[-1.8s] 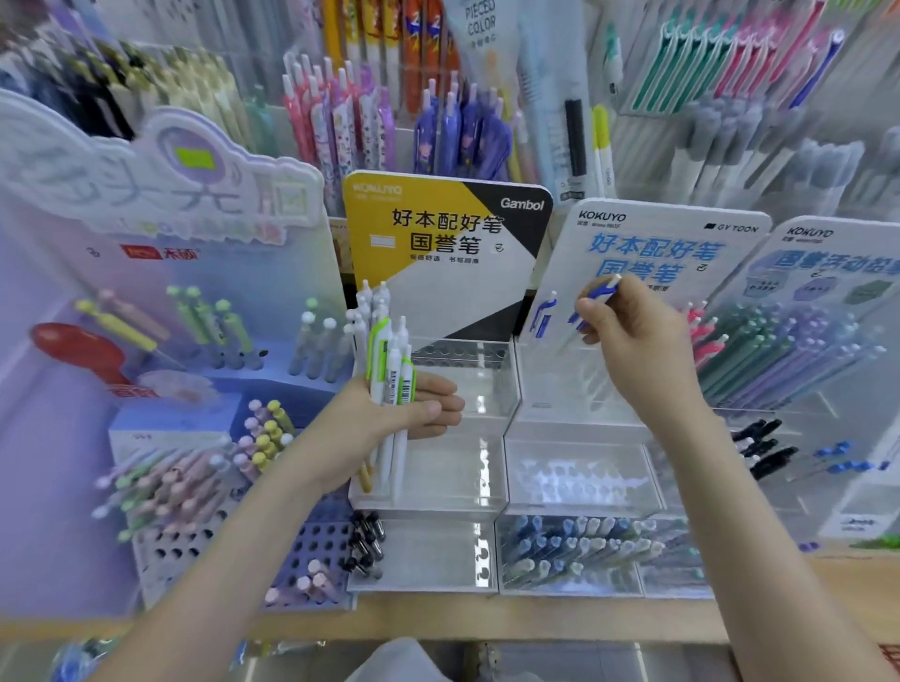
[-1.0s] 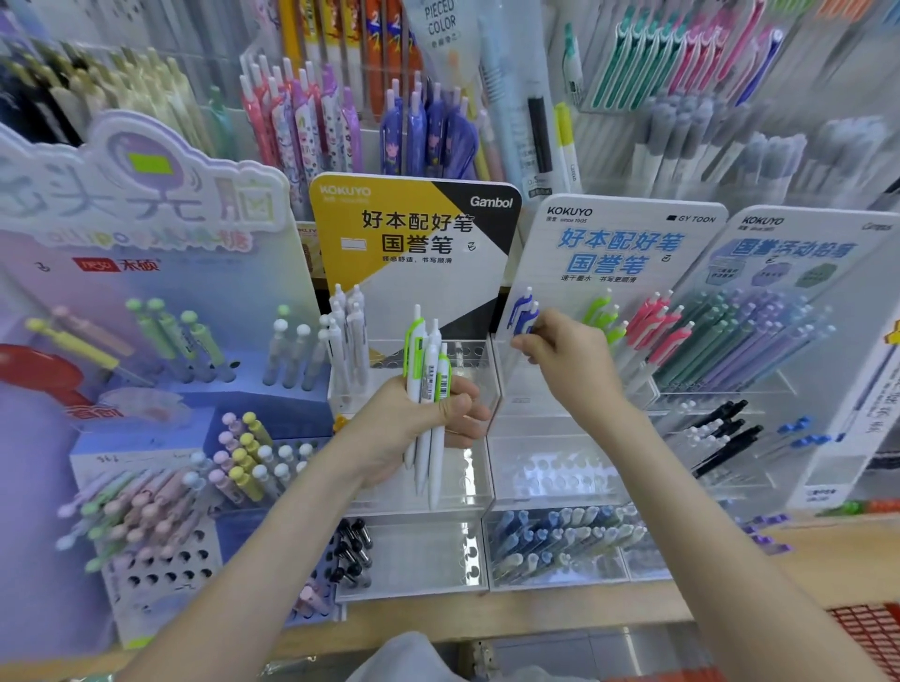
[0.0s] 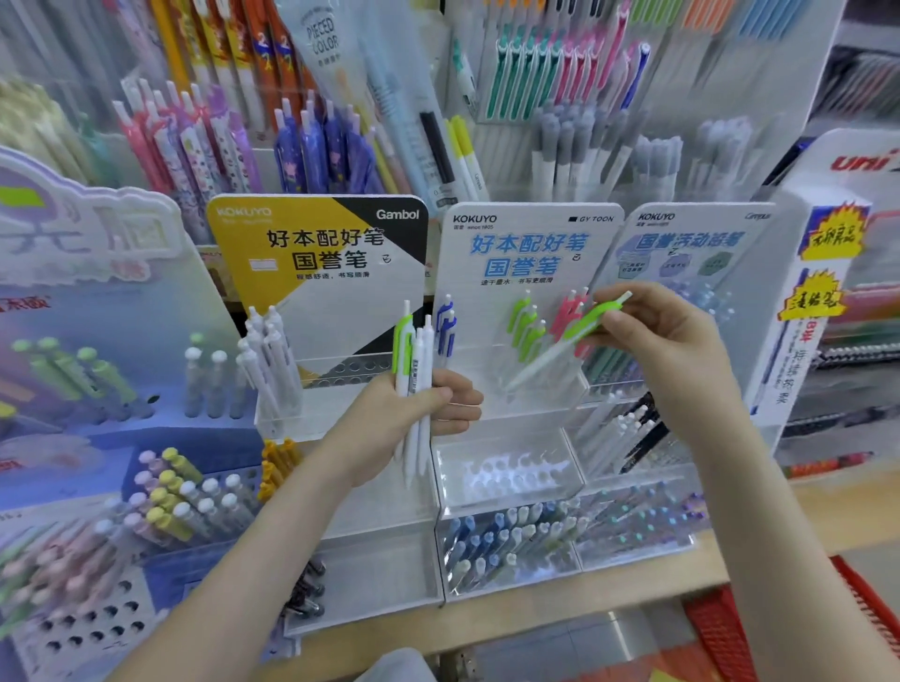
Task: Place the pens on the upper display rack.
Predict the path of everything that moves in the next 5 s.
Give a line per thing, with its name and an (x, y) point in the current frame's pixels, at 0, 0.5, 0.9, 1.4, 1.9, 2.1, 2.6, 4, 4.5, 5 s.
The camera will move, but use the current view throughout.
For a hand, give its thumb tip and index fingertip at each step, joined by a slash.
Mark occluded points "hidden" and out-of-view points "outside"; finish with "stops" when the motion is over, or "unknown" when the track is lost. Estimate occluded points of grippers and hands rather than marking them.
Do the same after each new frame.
white pen with green clip: (567, 342) (552, 331) (529, 332) (530, 341) hidden hidden hidden hidden hidden hidden
white pen with green clip: (402, 377) (419, 365) (425, 365) (428, 376) (396, 390) (322, 393) (138, 462) (246, 439) (193, 453) (206, 447)
white retractable pen: hidden (446, 381) (453, 383) (455, 387) (474, 348) (445, 315) (292, 346) hidden hidden hidden
white retractable pen: hidden hidden hidden hidden hidden hidden (175, 440) (278, 424) (324, 327) (298, 348)
left hand: (450, 393)/(468, 392) (472, 379)/(490, 375) (480, 382)/(496, 378) (486, 389)/(500, 385) (457, 415)/(470, 402) (379, 405)/(377, 412) (196, 408)/(210, 405) (292, 422)/(322, 405) (245, 421)/(275, 401) (259, 421)/(291, 404)
right hand: (603, 317)/(594, 302) (585, 308)/(568, 298) (549, 308)/(532, 294) (554, 294)/(543, 265) (473, 329)/(475, 333) (462, 294)/(461, 298) (300, 330)/(305, 338) (278, 398)/(264, 387) (350, 310)/(329, 301) (303, 332)/(311, 337)

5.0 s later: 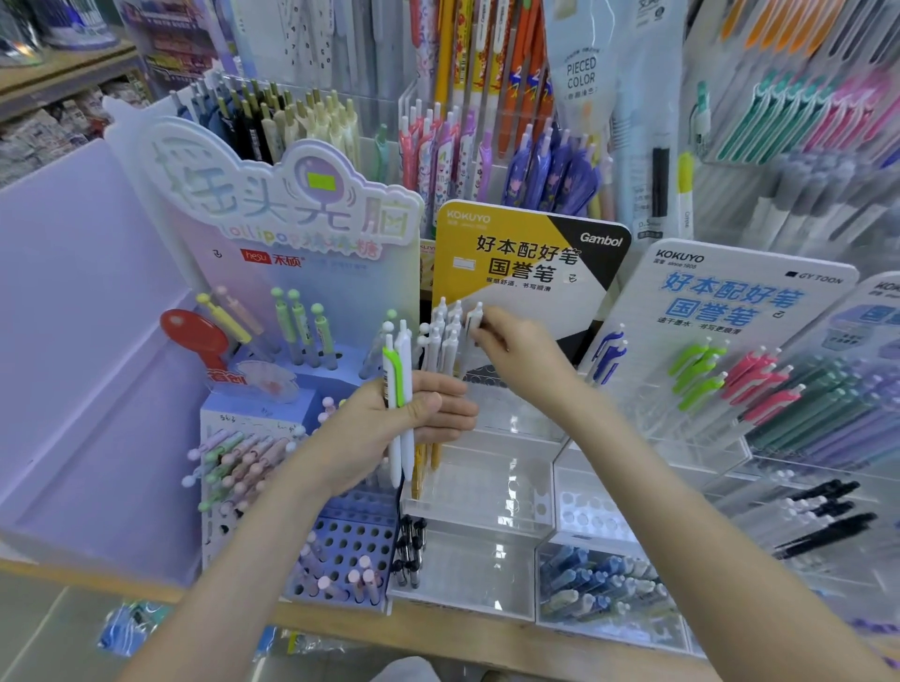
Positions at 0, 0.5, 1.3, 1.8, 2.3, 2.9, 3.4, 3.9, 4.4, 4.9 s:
white pen with green clip: (394, 408) (539, 415) (511, 406) (345, 406) (413, 397) (357, 409) (378, 414) (420, 411) (382, 410) (395, 405)
white retractable pen: (406, 401) (559, 397) (673, 360) (518, 339) (445, 361) (380, 370) (405, 377) (452, 390) (497, 339) (465, 356)
left hand: (440, 398)/(464, 391) (593, 430)/(611, 434) (561, 409)/(578, 410) (404, 382)/(419, 383) (457, 396)/(474, 399) (397, 393)/(421, 391) (419, 399)/(441, 403) (462, 413)/(483, 417) (424, 395)/(437, 401) (437, 394)/(448, 400)
right hand: (475, 329)/(477, 334) (558, 398)/(554, 390) (706, 347)/(699, 347) (524, 314)/(518, 325) (461, 330)/(455, 310) (477, 331)/(478, 323) (473, 339)/(471, 333) (451, 368)/(444, 363) (504, 335)/(494, 331) (468, 351)/(466, 351)

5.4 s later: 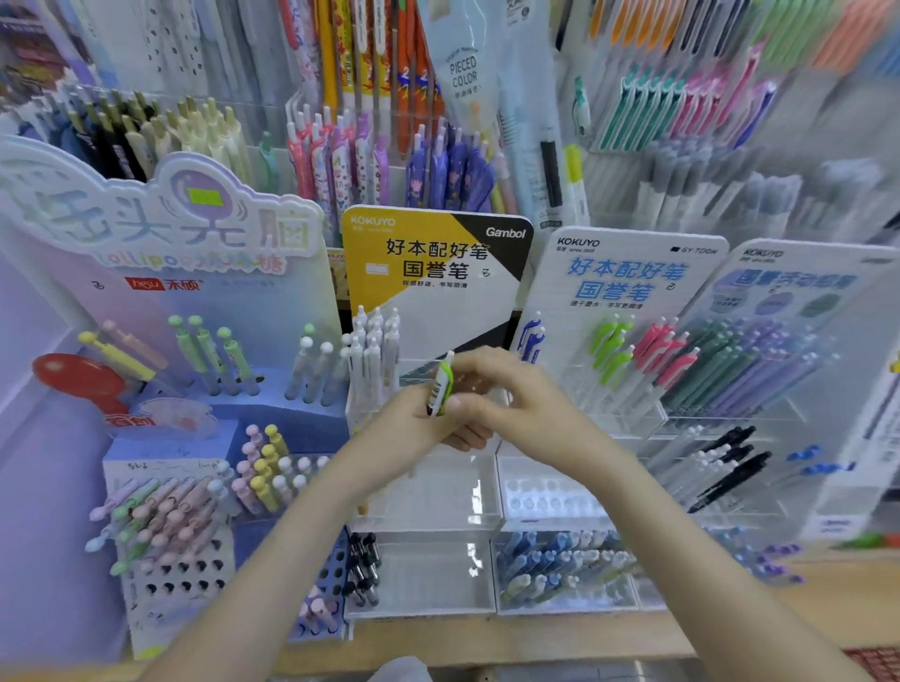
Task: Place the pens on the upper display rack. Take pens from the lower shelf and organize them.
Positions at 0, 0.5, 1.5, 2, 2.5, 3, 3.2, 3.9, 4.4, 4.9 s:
white pen with green clip: (440, 391) (698, 355) (652, 348) (627, 357) (615, 365) hidden hidden hidden hidden hidden
left hand: (478, 401)/(487, 413) (576, 368)/(578, 331) (555, 381)/(551, 335) (558, 371)/(560, 327) (561, 370)/(558, 326) (569, 372)/(557, 327) (601, 418)/(596, 373) outside outside/(704, 654) (664, 607)/(646, 579)
right hand: (446, 396)/(435, 377) (706, 336)/(724, 351) (641, 344)/(654, 332) (628, 354)/(624, 330) (628, 350)/(624, 319) (628, 363)/(630, 310) (663, 406)/(671, 354) outside outside/(753, 652) (667, 586)/(672, 558)

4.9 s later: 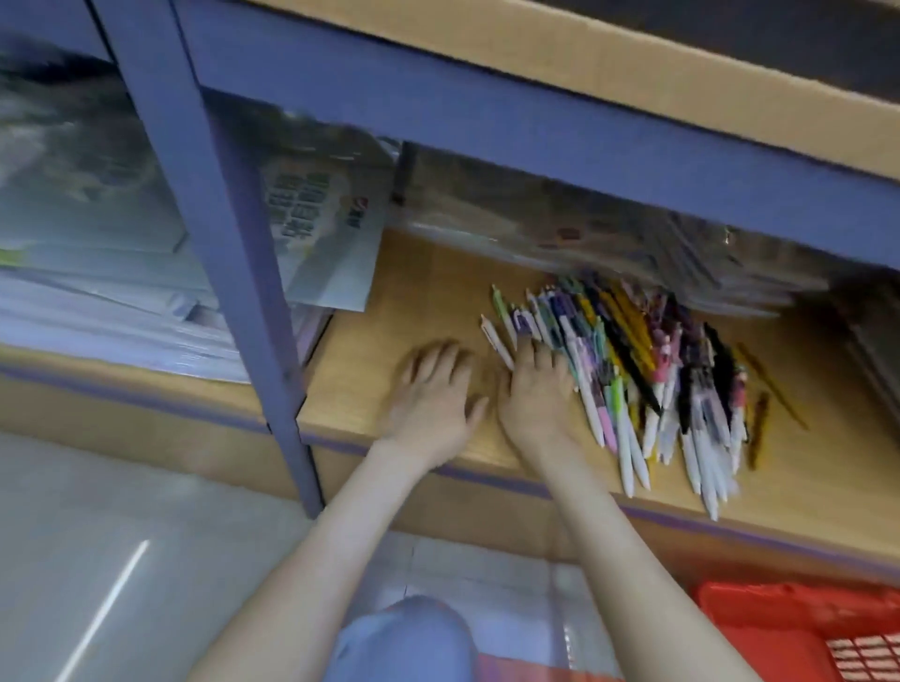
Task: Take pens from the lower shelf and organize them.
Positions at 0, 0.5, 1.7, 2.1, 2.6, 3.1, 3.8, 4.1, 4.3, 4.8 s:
bunch of blue-clip and green-clip pens: (517, 326) (474, 346) (423, 407) (413, 403) (413, 407) (411, 406) (442, 401) (456, 402) (465, 399) (497, 449)
white retractable pen: (496, 345) (496, 345) hidden (466, 383) (419, 393) (410, 395) (448, 403) (482, 425) (503, 437) (543, 491)
white retractable pen: hidden hidden (545, 363) (545, 363) (494, 359) (449, 356) (444, 351) (463, 350) (482, 345) (532, 415)
white retractable pen: hidden hidden hidden hidden hidden (454, 367) (471, 391) hidden hidden hidden
mint green pen: hidden hidden (557, 349) (557, 349) (513, 355) (475, 360) (468, 368) (482, 402) (496, 410) (534, 469)
left hand: (483, 389)/(471, 347) (484, 357)/(488, 340) (442, 383)/(456, 384) (419, 384)/(428, 378) (435, 378)/(440, 365) (431, 382)/(432, 369) (457, 379)/(457, 372) (489, 378)/(487, 375) (505, 381)/(508, 377) (550, 430)/(551, 433)
right hand: (505, 364)/(531, 326) (483, 390)/(461, 372) (459, 347)/(437, 356) (471, 386)/(471, 366) (541, 367)/(561, 330) (478, 388)/(487, 357) (486, 382)/(485, 362) (498, 407)/(478, 392) (513, 413)/(501, 380) (606, 458)/(616, 436)

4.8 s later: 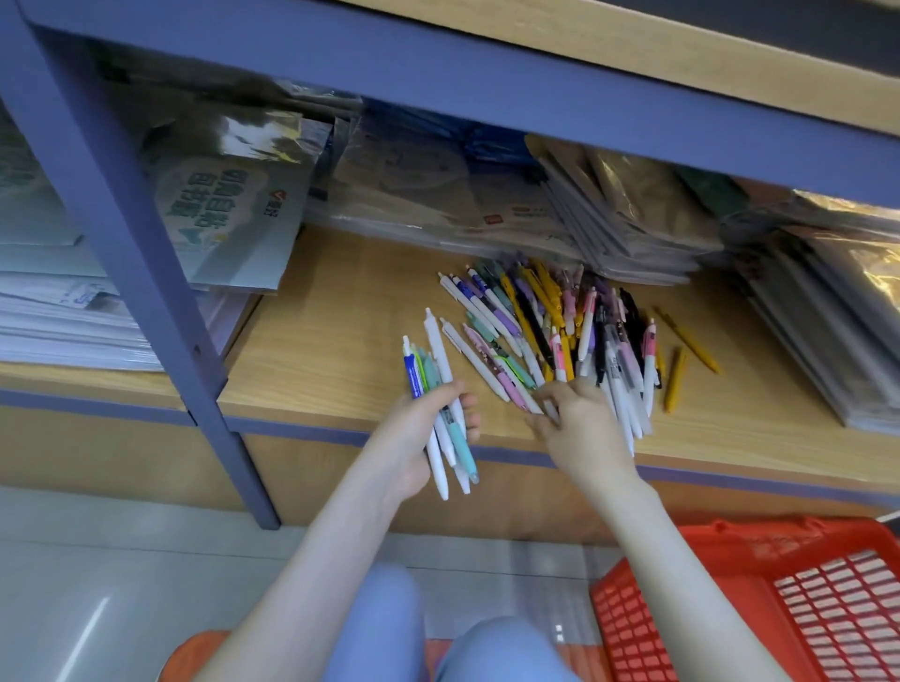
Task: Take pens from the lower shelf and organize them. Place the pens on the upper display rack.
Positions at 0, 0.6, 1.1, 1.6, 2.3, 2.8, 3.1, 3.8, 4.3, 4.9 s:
bunch of blue-clip and green-clip pens: (426, 415) (444, 416) (336, 419) outside hidden hidden hidden hidden hidden hidden
white retractable pen: (450, 429) (462, 420) (371, 404) outside hidden hidden hidden hidden hidden hidden
white retractable pen: (444, 368) (459, 376) (380, 367) outside hidden hidden hidden hidden hidden hidden
mint green pen: (450, 418) (471, 418) (348, 411) hidden hidden hidden hidden hidden hidden hidden
white pen with green clip: (532, 387) (492, 361) (398, 400) (82, 302) hidden hidden hidden hidden hidden hidden
left hand: (468, 386)/(472, 390) (488, 388)/(489, 383) (402, 403)/(409, 396) (41, 260)/(185, 309) unknown
right hand: (531, 412)/(540, 392) (512, 390)/(503, 387) (401, 351)/(401, 351) (139, 239)/(137, 242) unknown

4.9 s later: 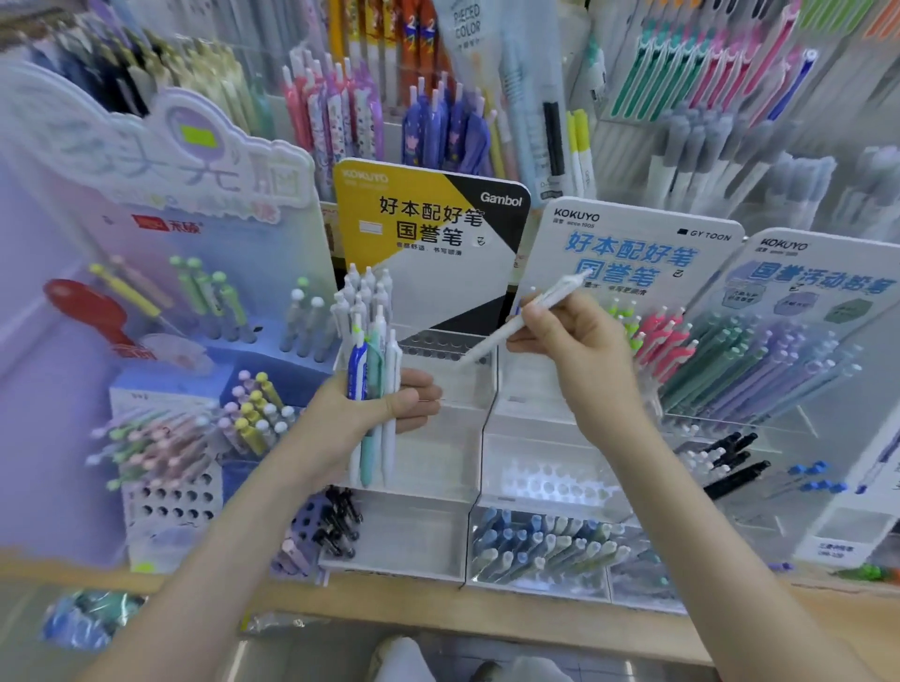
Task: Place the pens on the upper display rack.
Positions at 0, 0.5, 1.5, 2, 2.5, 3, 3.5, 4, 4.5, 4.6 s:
bunch of blue-clip and green-clip pens: (356, 398) (234, 398) (296, 386) (277, 387) (294, 388) (340, 389) (316, 406) (315, 415) (375, 435) (403, 441)
white retractable pen: (387, 405) (260, 383) (323, 366) (302, 358) (323, 367) (373, 361) (437, 308) (397, 317) hidden hidden
white retractable pen: (523, 319) (386, 333) hidden hidden hidden hidden hidden hidden hidden hidden
white retractable pen: (392, 394) (275, 403) (436, 321) (412, 284) (396, 310) hidden hidden hidden hidden hidden
mint green pen: (373, 398) (252, 398) (312, 388) (292, 385) (310, 386) (353, 402) (329, 405) (340, 416) (402, 440) (430, 441)
left hand: (416, 394)/(427, 381) (294, 386)/(314, 373) (360, 383)/(380, 370) (338, 377)/(356, 358) (357, 382)/(375, 368) (403, 400)/(418, 382) (367, 389)/(351, 411) (353, 397)/(371, 405) (422, 425)/(438, 432) (448, 434)/(467, 439)
right hand: (527, 311)/(522, 308) (386, 330)/(392, 332) (466, 275)/(460, 268) (431, 263)/(420, 267) (400, 294)/(410, 302) (380, 351)/(372, 345) (459, 295)/(451, 291) (402, 312)/(401, 305) (421, 403)/(403, 389) (451, 404)/(444, 396)

